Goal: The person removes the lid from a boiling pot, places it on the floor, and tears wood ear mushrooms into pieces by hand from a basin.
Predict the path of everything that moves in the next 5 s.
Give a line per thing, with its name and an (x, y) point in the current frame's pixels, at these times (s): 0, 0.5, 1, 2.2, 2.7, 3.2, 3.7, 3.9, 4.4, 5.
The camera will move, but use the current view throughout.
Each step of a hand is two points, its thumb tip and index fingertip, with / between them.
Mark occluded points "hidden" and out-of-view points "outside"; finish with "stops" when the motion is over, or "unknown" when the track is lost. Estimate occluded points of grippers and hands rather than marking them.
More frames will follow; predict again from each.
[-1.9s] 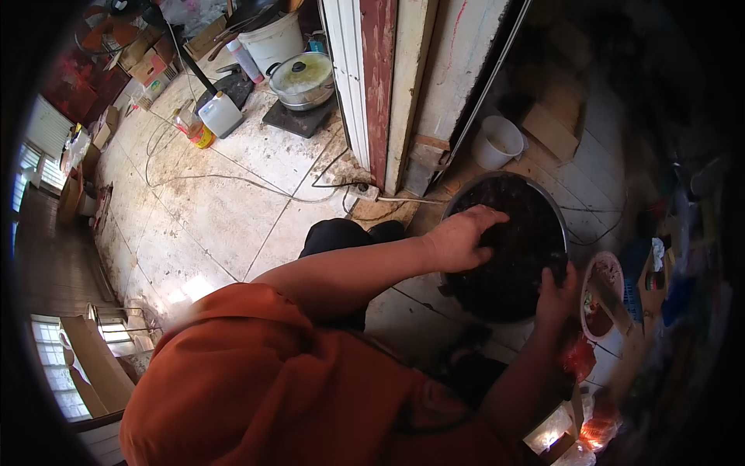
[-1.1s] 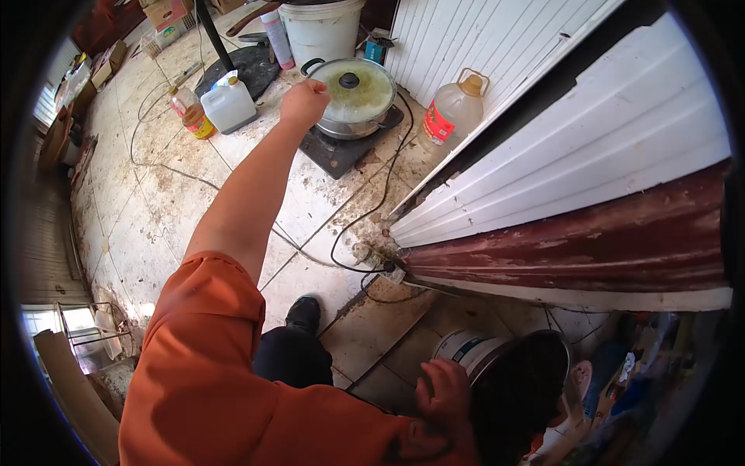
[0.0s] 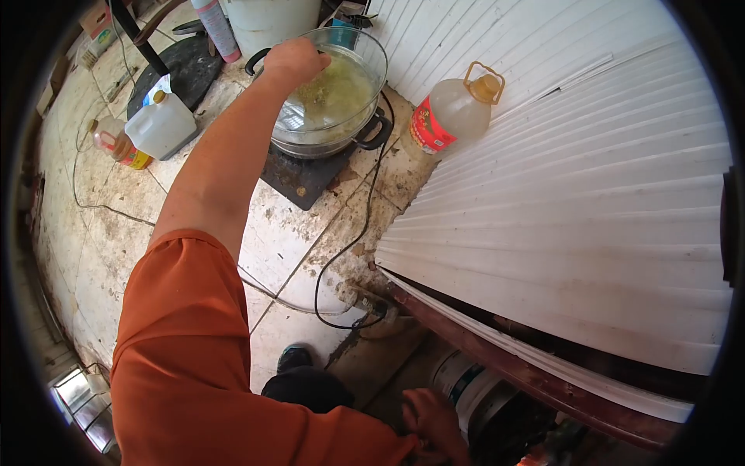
glass pot lid with black knob: (326, 77) (316, 43) (314, 33) (191, 209) (201, 222) (165, 195) (162, 218) (164, 234) (172, 240) (189, 228)
left hand: (326, 58)/(303, 63) (297, 20)/(275, 38) (281, 13)/(274, 34) (168, 223)/(175, 222) (186, 229)/(179, 231) (155, 201)/(151, 211) (156, 219)/(147, 229) (158, 238)/(147, 242) (157, 252)/(163, 251) (182, 242)/(193, 238)
right hand: (404, 408)/(406, 394) (399, 415)/(401, 399) (394, 421)/(395, 406) (388, 431)/(389, 415) (387, 424)/(387, 409) (380, 423)/(380, 406) (379, 418)/(378, 402) (379, 419)/(378, 403) stops

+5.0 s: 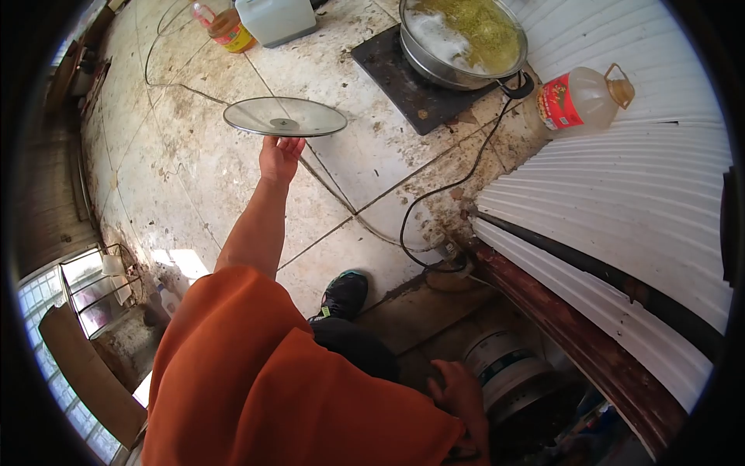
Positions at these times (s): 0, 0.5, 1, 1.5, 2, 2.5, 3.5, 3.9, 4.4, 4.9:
glass pot lid with black knob: (284, 116) (286, 135) stops
left hand: (272, 127)/(285, 127) (251, 174)/(266, 164) (255, 183)/(266, 175) (344, 233)/(337, 243) (395, 159)/(392, 160) (409, 156)/(410, 150) (451, 239)/(431, 253) outside outside (504, 462)/(504, 460)
right hand: (431, 381)/(436, 363) (425, 387)/(430, 368) (422, 394)/(426, 376) (421, 397)/(425, 380) (423, 393)/(428, 376) (422, 387)/(427, 369) (423, 420)/(427, 405) (421, 458)/(427, 448) outside outside

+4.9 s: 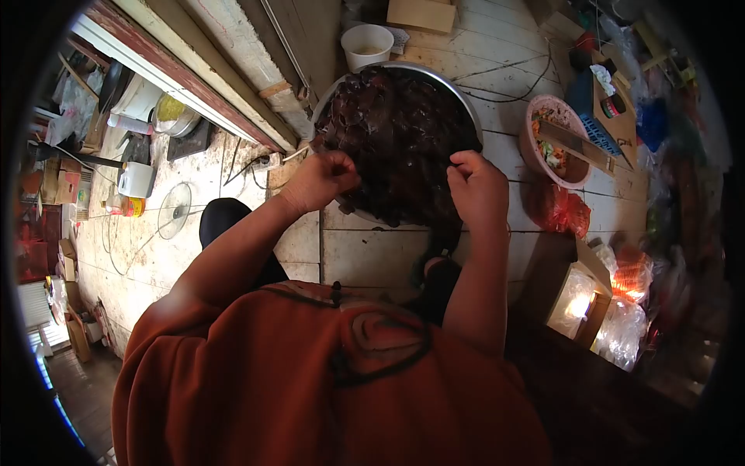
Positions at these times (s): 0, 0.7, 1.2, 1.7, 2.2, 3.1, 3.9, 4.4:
large dark brown wood ear mushroom: (402, 175) (416, 163) (373, 142) (375, 136) (367, 144) (356, 137) (355, 131) (359, 126)
left hand: (356, 181)/(351, 180) (412, 148)/(428, 140) (336, 96)/(358, 95) (338, 110)/(346, 99) (362, 124)/(371, 112) (335, 86)/(350, 89) (329, 79)/(354, 87) (334, 76)/(366, 93)
right hand: (453, 169)/(457, 159) (459, 182)/(477, 154) (398, 145)/(394, 131) (412, 103)/(409, 94) (385, 101)/(386, 98) (370, 130)/(376, 103) (368, 131)/(384, 90) (347, 132)/(369, 100)

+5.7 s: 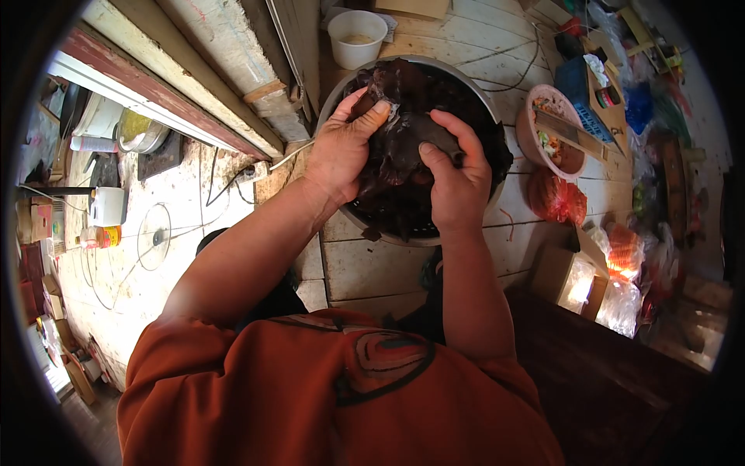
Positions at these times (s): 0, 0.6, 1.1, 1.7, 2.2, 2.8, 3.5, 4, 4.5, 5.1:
large dark brown wood ear mushroom: (396, 128) (388, 127) (367, 112) (428, 138) (421, 125) (429, 138) (403, 159) (401, 169) (405, 175) (411, 167)
left hand: (387, 101)/(390, 86) (357, 85)/(368, 82) (357, 85)/(370, 69) (400, 125)/(412, 106) (399, 158)/(416, 143) (400, 155)/(408, 139) (401, 160)/(393, 119) (395, 171)/(390, 156) (404, 160)/(417, 141) (400, 147)/(409, 132)
right hand: (425, 145)/(434, 117) (441, 150)/(450, 118) (437, 166)/(458, 132) (456, 131)/(451, 135) (432, 135)/(439, 126) (451, 143)/(459, 125) (427, 153)/(428, 138) (423, 157)/(431, 138) (438, 144)/(443, 137) (447, 145)/(446, 132)

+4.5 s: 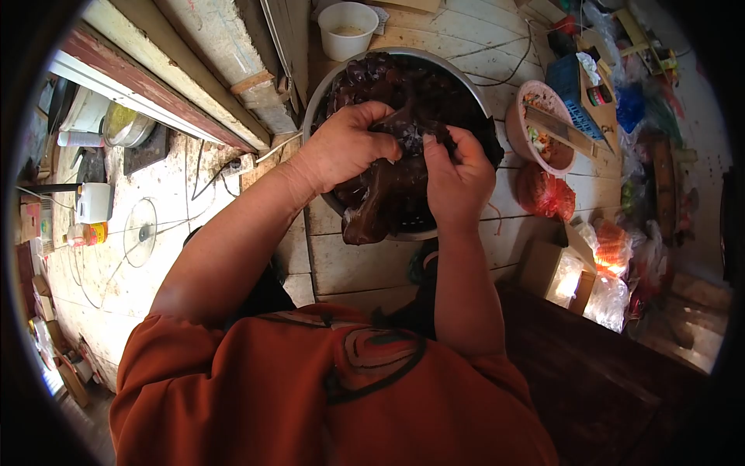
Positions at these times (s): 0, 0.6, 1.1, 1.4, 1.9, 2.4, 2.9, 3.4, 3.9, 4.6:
large dark brown wood ear mushroom: (396, 169) (401, 160) (373, 183) (361, 199) (342, 201) (368, 184) (375, 178) (373, 191) (379, 169) (377, 166)
left hand: (395, 153)/(408, 134) (391, 140)/(400, 124) (398, 156)/(394, 139) (400, 171)/(400, 156) (380, 193)/(390, 168) (402, 134)/(396, 136) (401, 145)/(407, 131) (402, 161)/(405, 149) (393, 127)/(404, 112) (388, 104)/(384, 95)
right hand: (430, 137)/(435, 131) (440, 138)/(439, 125) (426, 154)/(423, 138) (438, 153)/(432, 144) (443, 158)/(438, 152) (405, 148)/(408, 136) (429, 134)/(416, 132) (411, 141)/(412, 131) (442, 131)/(454, 113) (414, 156)/(410, 145)

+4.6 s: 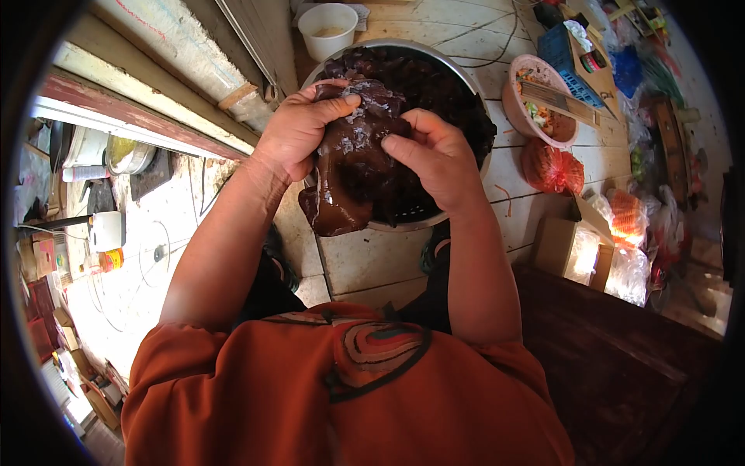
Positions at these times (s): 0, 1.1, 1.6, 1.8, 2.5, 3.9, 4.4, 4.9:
large dark brown wood ear mushroom: (355, 157) (362, 176) (357, 193) (361, 201) (363, 195) (371, 187) (361, 184) (372, 174)
left hand: (357, 95)/(354, 87) (375, 134)/(374, 127) (377, 146)/(387, 135) (373, 146)/(390, 137) (388, 173)/(390, 154) (387, 166)/(388, 148) (378, 163)/(384, 144) (377, 156)/(379, 131)
right hand: (390, 142)/(385, 132) (388, 135)/(390, 129) (388, 153)/(389, 143) (390, 156)/(389, 144) (390, 137)/(389, 131) (408, 126)/(407, 114) (427, 105)/(442, 90) (414, 120)/(409, 120)

